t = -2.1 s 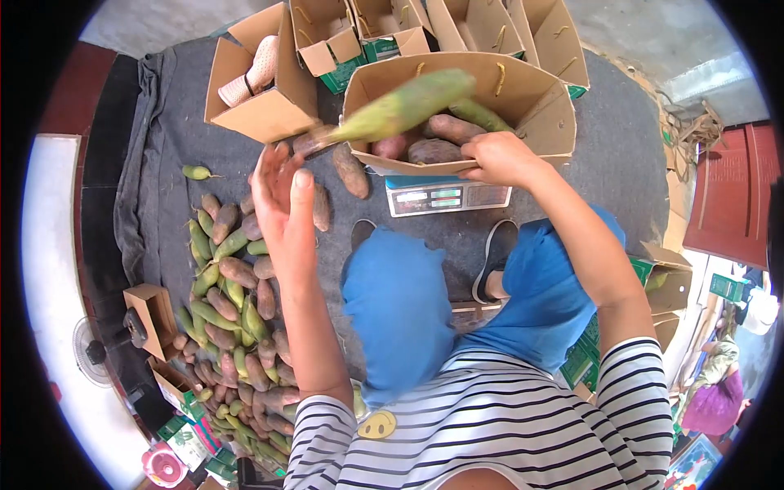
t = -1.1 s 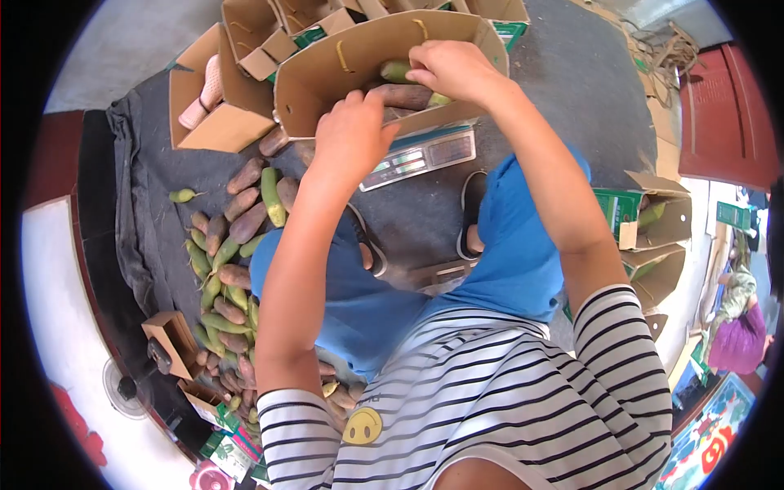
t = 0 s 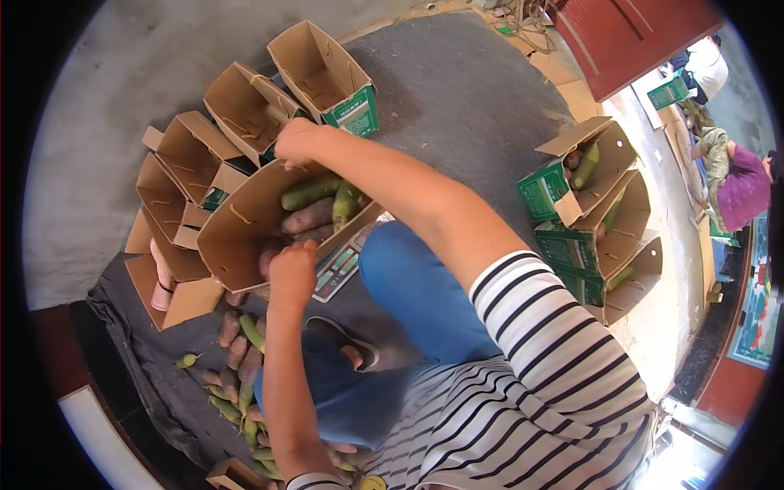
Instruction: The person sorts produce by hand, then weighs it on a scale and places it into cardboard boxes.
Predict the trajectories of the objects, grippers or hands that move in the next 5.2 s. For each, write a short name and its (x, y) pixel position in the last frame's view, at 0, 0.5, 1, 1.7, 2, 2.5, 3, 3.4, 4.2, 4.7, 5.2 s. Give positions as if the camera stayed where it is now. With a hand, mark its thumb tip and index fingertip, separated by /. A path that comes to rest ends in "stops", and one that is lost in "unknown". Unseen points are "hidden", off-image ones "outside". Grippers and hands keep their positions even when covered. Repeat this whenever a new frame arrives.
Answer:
green-printed cardboard box with yellow handles: (288, 220) (471, 115) (532, 120) (514, 130) (514, 130) (514, 130) hidden hidden hidden hidden hidden
green-printed cardboard box with yellow handles: (325, 77) (325, 77) (325, 77) (318, 85) (393, 134) (391, 135) (284, 190) (260, 228) (281, 229) stops
small dark purple radish: hidden hidden hidden hidden hidden (326, 450) (326, 450) (326, 450) (324, 448) (323, 447) (265, 397)
left hand: (314, 261)/(310, 253) (440, 130)/(440, 127) (323, 261)/(320, 245) (327, 298)/(316, 286) (333, 295)/(328, 287) (335, 279)/(329, 264) (338, 294)/(328, 277) (341, 295)/(332, 274) (315, 448)/(306, 452) (327, 449)/(318, 450) (273, 424)/(265, 424)
right hand: (289, 171)/(294, 157) (520, 89)/(527, 90) (566, 131)/(569, 133) (343, 117)/(358, 103) (453, 160)/(466, 150) (406, 144)/(409, 126) (315, 196)/(308, 185) (300, 241)/(288, 235) (270, 448)/(252, 443) (273, 448)/(259, 446) (271, 447)/(260, 446)

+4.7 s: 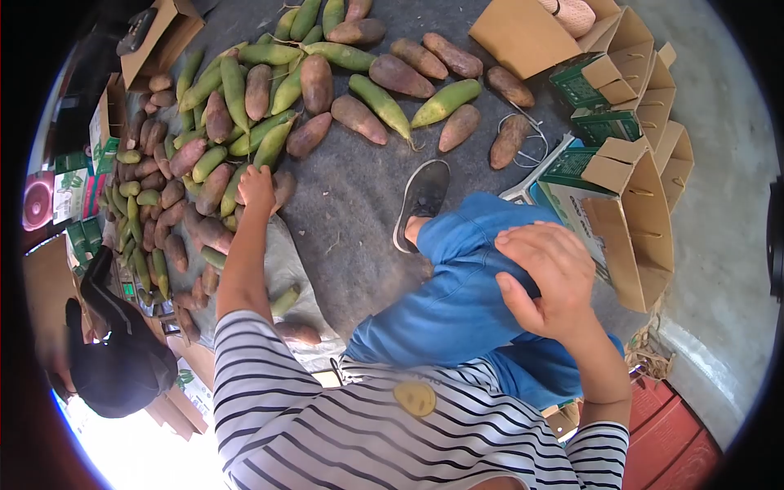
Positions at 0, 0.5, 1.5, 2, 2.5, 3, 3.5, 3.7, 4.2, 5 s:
small dark purple radish: (281, 190) (426, 138) (461, 148) stops
short pinkish-purple radish: (309, 135) (315, 134) (331, 134) (339, 137) stops
yellow-green radish: (273, 143) (273, 143) (348, 165) (442, 115) stops
brownish-pink radish: hidden (302, 223) (302, 223) (302, 223) (324, 209) (417, 149) stops
long brown radish: hidden (253, 224) (253, 224) (253, 224) (253, 224) (250, 211) (284, 216) (295, 210) (439, 146) (481, 187)
plump purple radish: (216, 234) (216, 234) (216, 234) (216, 234) (216, 234) (216, 234) (216, 234) (216, 234) (216, 234) (235, 232)
left hand: (265, 186)/(262, 171) (351, 131)/(330, 103) (342, 182)/(341, 152) (344, 221)/(329, 190) (332, 228)/(311, 212) (261, 208)/(234, 202) (302, 222)/(273, 205) (310, 220)/(282, 200) (286, 170)/(260, 170) (224, 219)/(226, 239)
right hand: (502, 277)/(507, 247) (502, 272)/(504, 245) (500, 274)/(504, 247) (512, 275)/(514, 250) (509, 274)/(512, 249) (507, 271)/(503, 247) (498, 269)/(497, 247) (500, 270)/(498, 246) (497, 271)/(492, 245) (490, 266)/(489, 240)

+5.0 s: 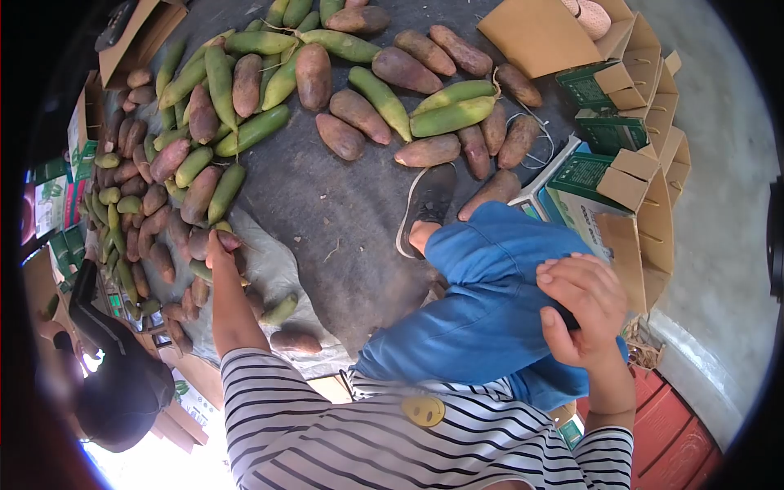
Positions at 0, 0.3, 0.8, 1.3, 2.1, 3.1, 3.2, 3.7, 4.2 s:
plump purple radish: (225, 241) (237, 234) (418, 99) stops
thick reddish-brown radish: (314, 77) (314, 77) (314, 77) (314, 69) (301, 158) (349, 179) (368, 164) (384, 157) (384, 157)
left hand: (212, 227)/(215, 247) (239, 229)/(247, 227) (324, 104)/(298, 90) (320, 72)/(323, 49) (320, 184)/(293, 187) (364, 186)/(349, 178) (376, 177)/(353, 165) (214, 199)/(196, 174) (211, 207)/(206, 188)
right hand: (543, 306)/(546, 284) (543, 308)/(546, 285) (545, 309)/(544, 285) (548, 307)/(549, 281) (557, 317)/(561, 297) (556, 317)/(559, 297) (555, 318)/(557, 297) (549, 312)/(549, 292) (543, 314)/(544, 291)

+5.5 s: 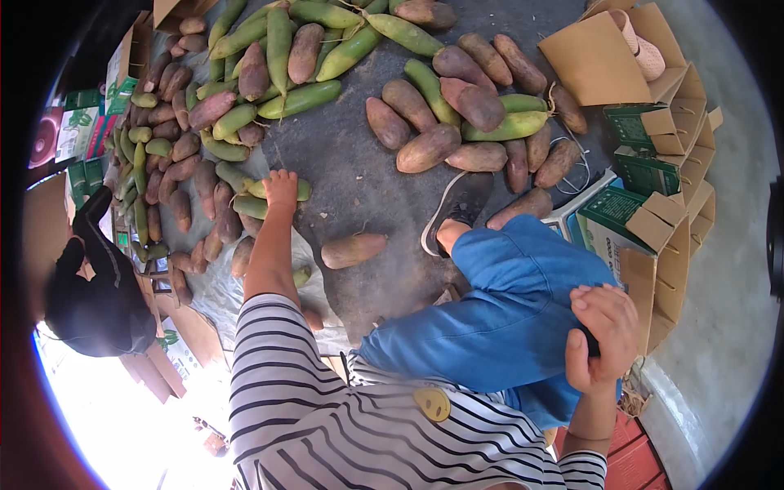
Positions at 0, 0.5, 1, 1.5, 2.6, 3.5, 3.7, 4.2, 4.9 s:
thick reddish-brown radish: (428, 148) (428, 148) (428, 148) (428, 148) (428, 148) (418, 182) (452, 214) (683, 306) hidden
pink-brown radish with greenish end: (353, 250) (353, 250) (361, 247) (538, 169) (658, 270) stops
green radish with thin root: (282, 190) (420, 148) (454, 123) (454, 123) (454, 123) (454, 123) (454, 123) (454, 123) (430, 169)
left hand: (289, 189)/(293, 170) (414, 168)/(415, 123) (358, 268)/(349, 239) (530, 207)/(508, 147) (660, 256)/(666, 223) (436, 185)/(411, 180) (469, 233)/(452, 214) (680, 314)/(704, 288) (426, 197)/(413, 156)
right hand: (572, 325)/(579, 305) (575, 334)/(583, 315) (583, 342)/(593, 326) (642, 359)/(666, 344) (638, 321)/(642, 315) (638, 316)/(642, 308) stops

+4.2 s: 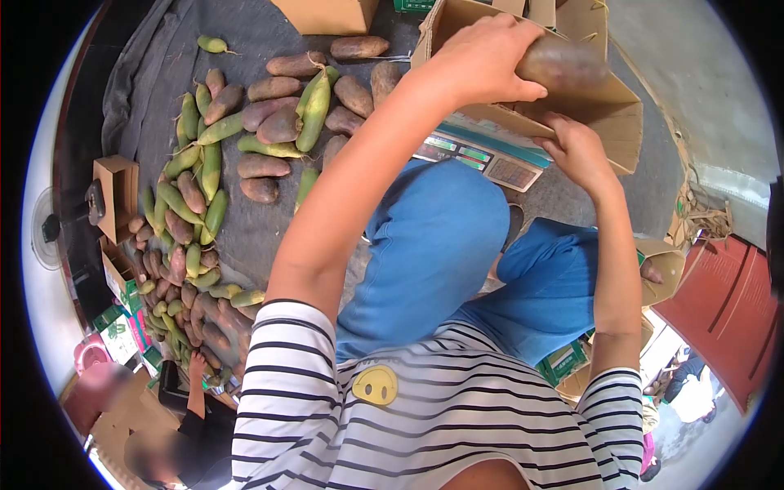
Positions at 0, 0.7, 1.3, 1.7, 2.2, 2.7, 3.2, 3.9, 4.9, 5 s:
brownish-pink radish: (334, 149) (334, 149) (334, 149) (334, 149) (334, 149) (342, 155) (340, 161) (486, 94) stops
plump purple radish: (278, 126) (278, 126) (278, 126) (278, 126) (278, 126) (278, 126) (278, 126) (278, 126) (267, 137) (264, 138)
thick reddish-brown radish: (564, 66) hidden hidden hidden hidden hidden (543, 124) stops
green radish with thin root: (306, 187) (307, 189) (315, 185) (634, 16) (519, 103) stops
left hand: (540, 80)/(535, 15) (316, 210)/(287, 192) (326, 197)/(309, 183) (564, 40)/outside (344, 185)/(330, 166) (349, 171)/(318, 162) (344, 171)/(337, 161) (370, 103)/(358, 85) (276, 146)/(272, 118) (275, 146)/(255, 127)

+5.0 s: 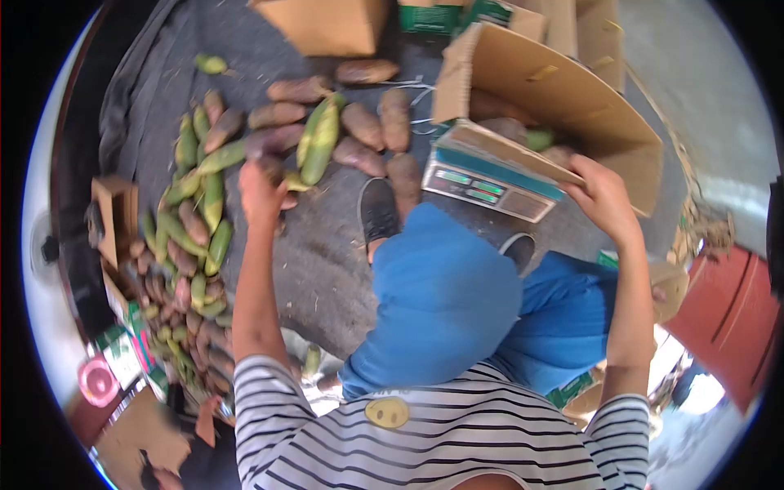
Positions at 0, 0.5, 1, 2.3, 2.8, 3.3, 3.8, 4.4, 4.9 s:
long brown radish: (404, 181) (404, 181) (404, 181) (404, 181) (404, 181) (467, 229) (699, 169) (602, 192) (602, 192)
plump purple radish: (268, 170) (379, 92) (562, 131) stops
left hand: (282, 182)/(260, 163) (429, 150)/(323, 78) (747, 339)/(754, 183) (427, 169)/(392, 149) (424, 185)/(389, 159) (481, 243)/(464, 207) (697, 242)/(657, 128) (556, 151)/(553, 109) (563, 174)/(553, 130)
right hand: (567, 186)/(573, 175) (570, 188)/(573, 174) (569, 190)/(577, 178) (598, 203)/(604, 192) (593, 198)/(596, 190) (588, 198)/(588, 190) (605, 208)/(601, 200) (595, 206)/(600, 198) (585, 207)/(592, 190)

